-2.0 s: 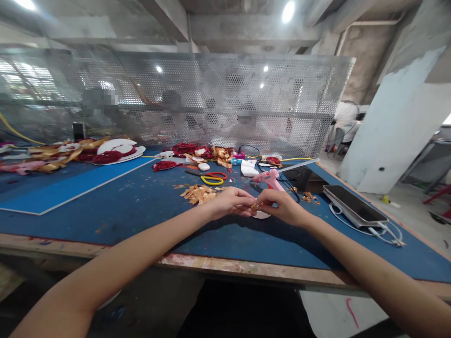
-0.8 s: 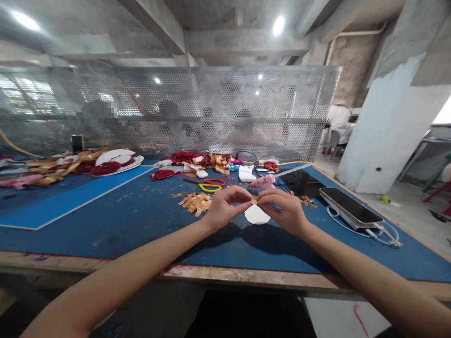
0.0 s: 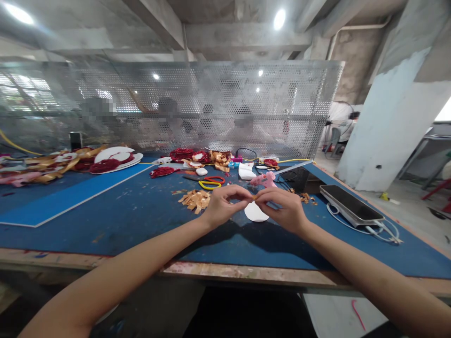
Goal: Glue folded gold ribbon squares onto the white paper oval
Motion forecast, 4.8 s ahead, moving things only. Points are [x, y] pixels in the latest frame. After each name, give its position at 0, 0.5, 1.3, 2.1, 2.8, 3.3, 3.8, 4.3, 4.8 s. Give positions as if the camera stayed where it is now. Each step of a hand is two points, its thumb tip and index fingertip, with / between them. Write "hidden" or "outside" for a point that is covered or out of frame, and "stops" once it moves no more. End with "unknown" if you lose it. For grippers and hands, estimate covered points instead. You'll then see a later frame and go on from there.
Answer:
left hand: [251, 200]/[252, 200] [254, 202]/[244, 196] [249, 207]/[244, 199] [251, 213]/[253, 213] [252, 199]/[238, 189] [251, 200]/[245, 194] [239, 197]/[240, 198] [241, 200]/[237, 206] [240, 206]/[237, 207]
right hand: [261, 203]/[256, 206] [260, 202]/[263, 204] [257, 207]/[262, 208] [258, 213]/[262, 216] [257, 200]/[257, 200] [263, 197]/[262, 198] [303, 192]/[302, 193] [308, 189]/[307, 189] [291, 186]/[293, 188]

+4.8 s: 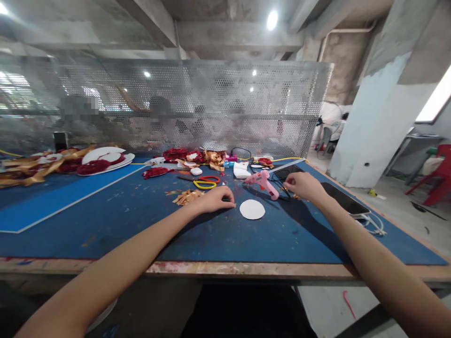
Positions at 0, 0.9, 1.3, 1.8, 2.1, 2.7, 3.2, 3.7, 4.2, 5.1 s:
pink hot glue gun: [261, 179] [267, 183] [261, 192] [260, 195] [259, 195] [258, 195] [258, 195] [258, 196] [256, 197] [269, 181]
left hand: [235, 205]/[233, 206] [230, 184]/[232, 185] [233, 187]/[234, 187] [235, 186]/[237, 187] [235, 186]/[237, 187] [234, 186]/[236, 186] [233, 187]/[232, 182] [235, 187]/[231, 182] [235, 189]/[232, 182] [230, 187]/[226, 182]
right hand: [284, 184]/[286, 187] [259, 188]/[269, 191] [254, 198]/[262, 200] [253, 200]/[262, 202] [253, 201]/[261, 202] [254, 200]/[262, 202] [254, 201]/[260, 202] [254, 201]/[260, 204] [253, 201]/[260, 205] [265, 190]/[269, 189]

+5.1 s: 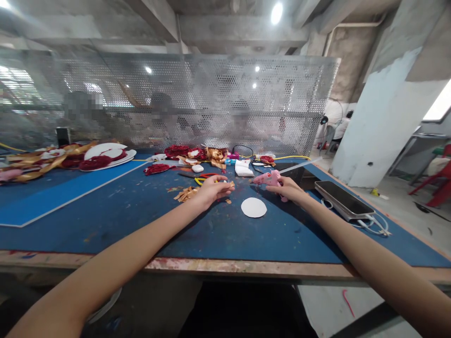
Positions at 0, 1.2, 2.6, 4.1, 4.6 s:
gold ribbon square: [232, 186] [242, 193] [252, 194] stops
left hand: [232, 185]/[227, 180] [245, 192]/[239, 184] [251, 194]/[247, 187] stops
right hand: [266, 188]/[270, 187] [277, 198]/[286, 201] [257, 198]/[253, 201] [260, 195]/[256, 198] [259, 194]/[257, 197]

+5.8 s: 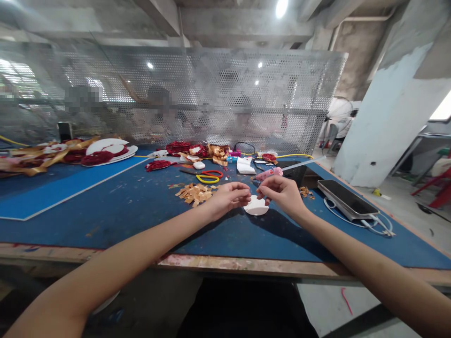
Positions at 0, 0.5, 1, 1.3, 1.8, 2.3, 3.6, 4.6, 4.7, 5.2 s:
gold ribbon square: hidden [248, 206] [248, 206] [248, 206] [248, 206] [249, 206] [261, 187] [253, 194] stops
left hand: [252, 192]/[249, 190] [250, 187]/[248, 186] [251, 189]/[249, 188] [250, 189]/[248, 187] [251, 189]/[248, 188] [251, 189]/[248, 188] [256, 196]/[253, 205] [255, 194]/[254, 199] stops
right hand: [259, 188]/[261, 190] [256, 191]/[259, 193] [249, 203]/[248, 200] [252, 203]/[255, 199] [253, 203]/[251, 202] [253, 206]/[251, 208] [266, 190]/[261, 190] [258, 195]/[254, 195] [257, 195]/[254, 195] [257, 198]/[256, 200]

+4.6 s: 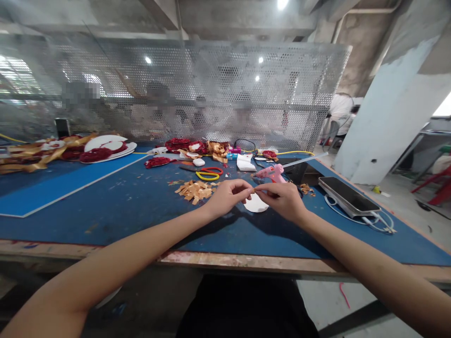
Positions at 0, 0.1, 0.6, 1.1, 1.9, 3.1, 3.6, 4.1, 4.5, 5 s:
left hand: [255, 191]/[254, 196] [254, 192]/[254, 196] [254, 193]/[253, 198] [254, 193]/[254, 194] [251, 198]/[250, 200] [256, 193]/[253, 195] [250, 203]/[251, 207] [251, 191]/[251, 194] [254, 192]/[252, 194] [257, 192]/[257, 194]
right hand: [259, 192]/[254, 192] [257, 192]/[254, 192] [257, 195]/[256, 197] [258, 193]/[258, 196] [258, 197]/[257, 199] [258, 194]/[257, 196] [257, 202]/[261, 208] [255, 194]/[252, 188] [255, 193]/[255, 194] [255, 189]/[256, 192]

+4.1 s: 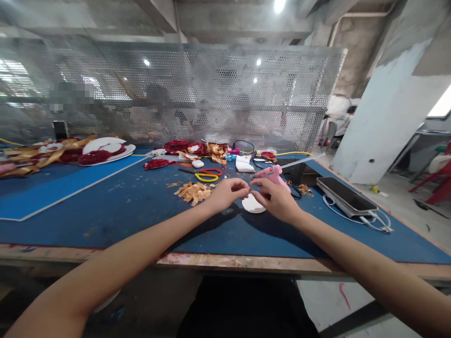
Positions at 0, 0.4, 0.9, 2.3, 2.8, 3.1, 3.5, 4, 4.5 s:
left hand: [249, 193]/[250, 195] [252, 193]/[251, 196] [256, 193]/[255, 196] [251, 192]/[251, 190] [242, 188]/[241, 184] [242, 186]/[240, 183] [229, 172]/[228, 171] [225, 175]/[229, 177] [226, 179]/[231, 178]
right hand: [254, 195]/[251, 189] [254, 194]/[254, 195] [253, 190]/[255, 193] [260, 190]/[258, 190] [308, 182]/[306, 181] [309, 184]/[306, 181] [313, 180]/[311, 181] [310, 177]/[313, 181] [312, 182]/[309, 181]

